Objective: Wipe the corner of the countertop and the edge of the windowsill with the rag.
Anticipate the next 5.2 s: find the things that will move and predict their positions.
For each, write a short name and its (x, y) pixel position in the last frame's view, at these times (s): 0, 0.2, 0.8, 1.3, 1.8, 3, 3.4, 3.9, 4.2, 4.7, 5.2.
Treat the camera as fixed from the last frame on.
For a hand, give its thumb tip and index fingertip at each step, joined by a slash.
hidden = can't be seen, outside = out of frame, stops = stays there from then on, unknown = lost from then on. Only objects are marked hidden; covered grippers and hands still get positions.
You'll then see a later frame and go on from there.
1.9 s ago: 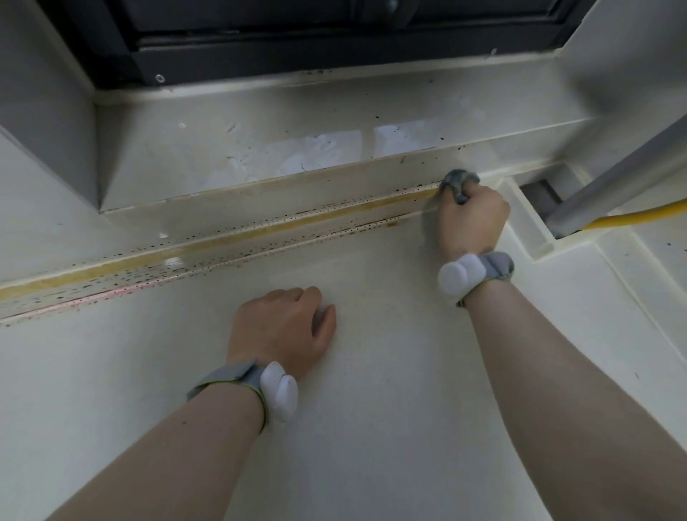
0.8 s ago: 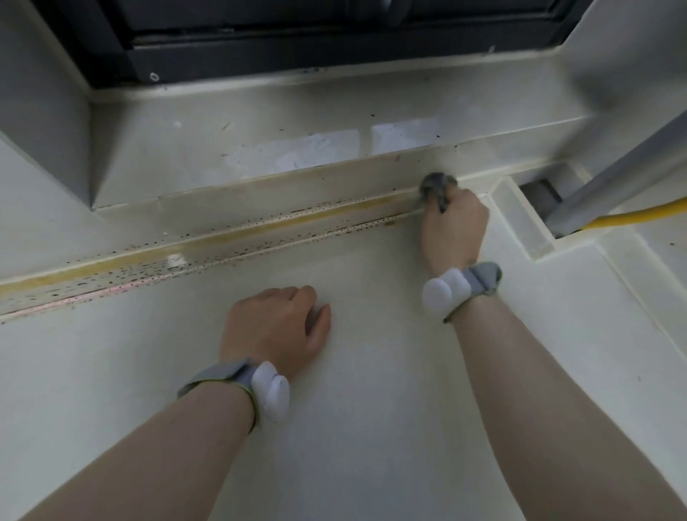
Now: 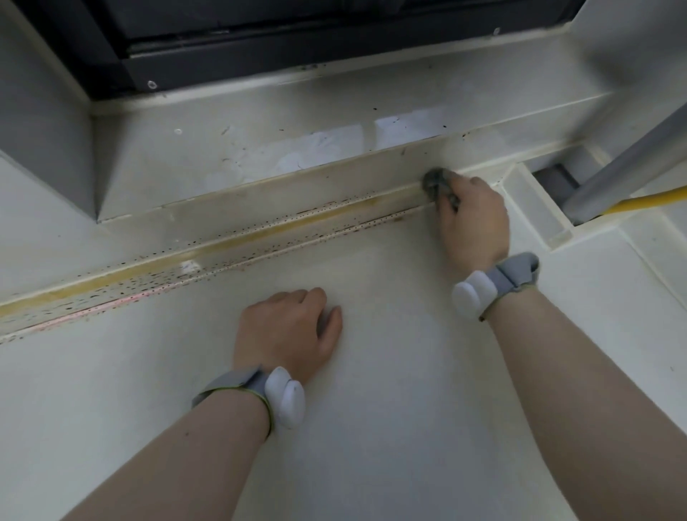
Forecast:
gray-blue rag: (437, 184) (478, 167) (467, 175) (333, 216) (457, 208) (357, 208) (440, 179) (445, 180) (363, 211) (429, 203) (312, 245)
right hand: (446, 191)/(441, 180) (485, 177)/(478, 180) (476, 182)/(473, 178) (334, 222)/(325, 216) (483, 193)/(465, 191) (353, 214)/(354, 209) (437, 189)/(434, 174) (442, 185)/(440, 186) (361, 227)/(359, 205) (443, 203)/(442, 212) (314, 243)/(324, 253)

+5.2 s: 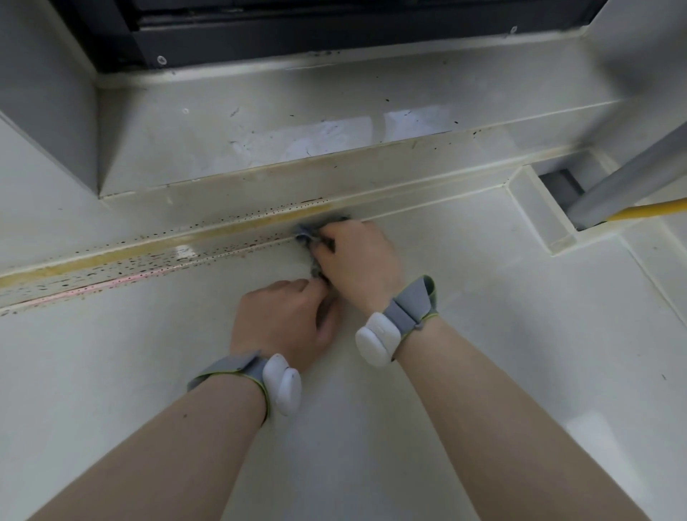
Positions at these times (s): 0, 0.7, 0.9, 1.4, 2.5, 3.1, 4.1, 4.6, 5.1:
gray-blue rag: (315, 235) (413, 212) (345, 229) (455, 209) (356, 203) (276, 219) (431, 203) (479, 192) (332, 232)
right hand: (317, 234)/(326, 244) (414, 206)/(419, 232) (337, 231)/(349, 247) (464, 208)/(467, 223) (348, 210)/(354, 204) (271, 226)/(272, 222) (405, 222)/(417, 234) (472, 215)/(478, 208) (311, 236)/(321, 252)

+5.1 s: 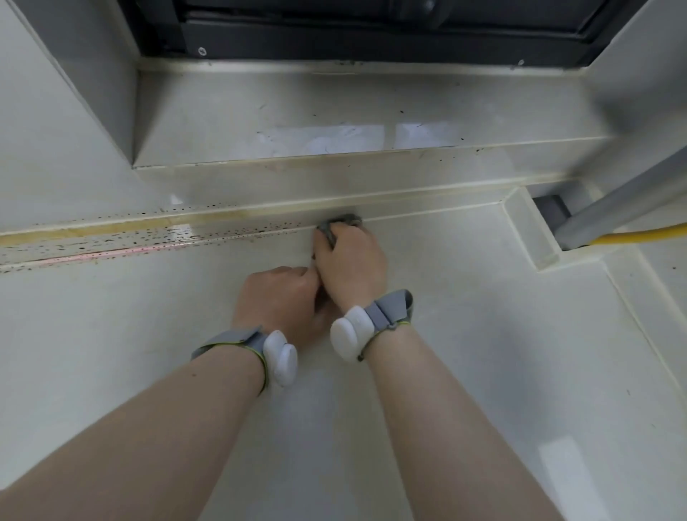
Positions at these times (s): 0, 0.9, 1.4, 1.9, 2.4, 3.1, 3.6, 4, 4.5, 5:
gray-blue rag: (337, 227) (334, 227) (355, 223) (240, 239) (230, 238) (328, 221) (328, 230) (256, 218) (272, 214) (357, 201)
left hand: (331, 293)/(308, 302) (242, 303)/(206, 329) (167, 314)/(136, 337) (168, 316)/(133, 343) stops
right hand: (317, 229)/(325, 245) (320, 249)/(323, 259) (343, 231)/(354, 248) (221, 252)/(242, 261) (215, 250)/(233, 259) (323, 229)/(329, 242) (310, 233)/(333, 243) (243, 229)/(251, 218) (276, 221)/(273, 209) (352, 217)/(356, 217)

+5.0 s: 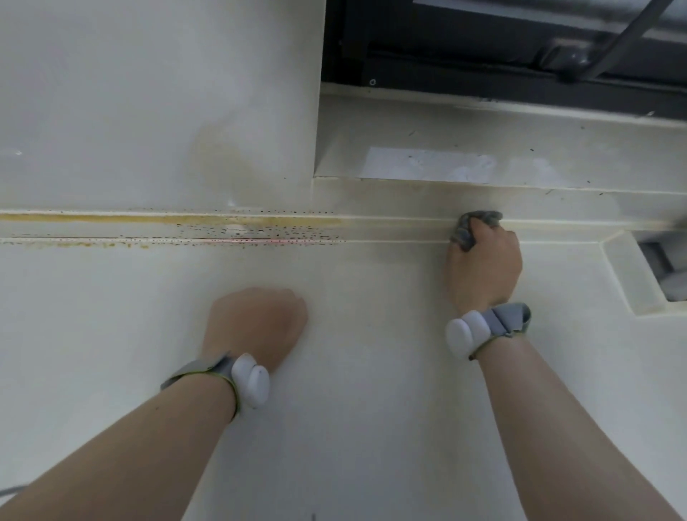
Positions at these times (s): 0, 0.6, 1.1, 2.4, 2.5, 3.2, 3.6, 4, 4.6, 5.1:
gray-blue rag: (472, 226) (397, 223) (394, 219) (338, 223) (345, 223) (489, 236) (435, 244) (501, 243) (375, 247) (420, 245)
right hand: (466, 240)/(468, 240) (387, 237)/(399, 240) (384, 249)/(392, 247) (329, 244)/(339, 227) (340, 246)/(346, 228) (494, 244)/(497, 246) (441, 265)/(442, 263) (507, 254)/(510, 268) (367, 262)/(363, 256) (397, 260)/(392, 259)

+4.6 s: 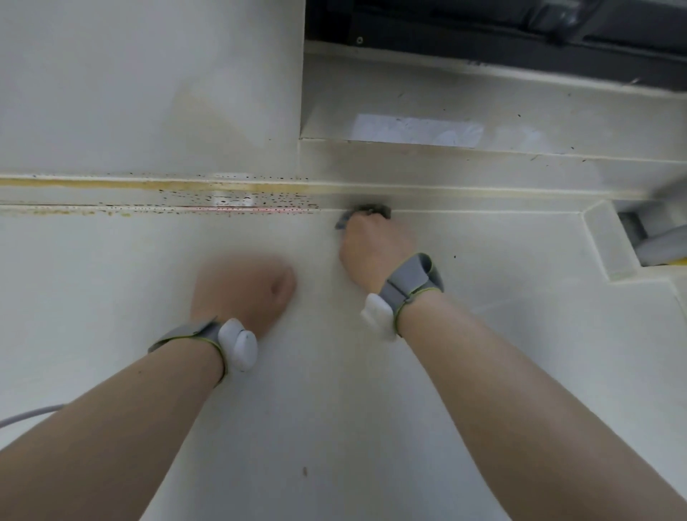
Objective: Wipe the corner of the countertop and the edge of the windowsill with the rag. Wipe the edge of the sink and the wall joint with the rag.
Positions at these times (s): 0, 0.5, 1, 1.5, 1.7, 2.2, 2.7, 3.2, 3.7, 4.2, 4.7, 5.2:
gray-blue rag: (363, 214) (408, 212) (386, 212) (303, 208) (268, 207) (337, 222) (100, 220) (193, 230) (80, 229) (56, 220) (158, 223) (279, 200)
left hand: (289, 268)/(261, 287) (287, 268)/(261, 287) (286, 266)/(258, 285) (182, 271)/(155, 294) (104, 280)/(75, 308) (106, 288)/(74, 312) (103, 287)/(70, 312) (95, 284)/(66, 309) (92, 290)/(68, 310) (87, 285)/(71, 308) (99, 292)/(59, 313) (96, 287)/(64, 313)
right hand: (355, 228)/(351, 223) (385, 226)/(381, 227) (357, 223)/(351, 225) (322, 232)/(328, 236) (244, 229)/(255, 213) (334, 231)/(354, 237) (103, 233)/(118, 227) (189, 241)/(204, 232) (87, 229)/(99, 231) (71, 233)/(69, 237) (154, 235)/(170, 230) (273, 204)/(291, 216)

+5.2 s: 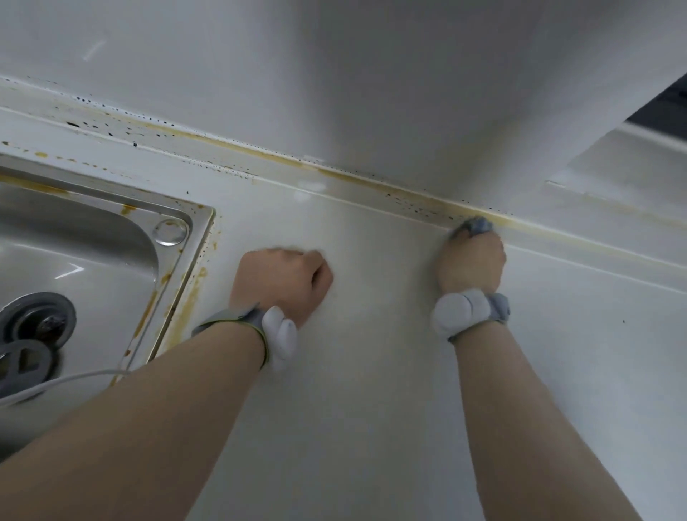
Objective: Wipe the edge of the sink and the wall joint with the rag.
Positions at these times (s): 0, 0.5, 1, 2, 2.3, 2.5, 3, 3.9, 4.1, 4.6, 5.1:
gray-blue rag: (473, 227) (453, 231) (344, 217) (452, 208) (512, 228) (388, 192) (440, 208) (433, 207) (520, 232) (506, 222) (488, 218)
right hand: (472, 229)/(474, 243) (452, 236)/(462, 244) (341, 226)/(346, 221) (455, 214)/(465, 202) (519, 235)/(525, 227) (385, 205)/(394, 191) (441, 219)/(444, 196) (433, 228)/(439, 196) (512, 249)/(520, 223) (494, 238)/(505, 227) (484, 237)/(494, 206)

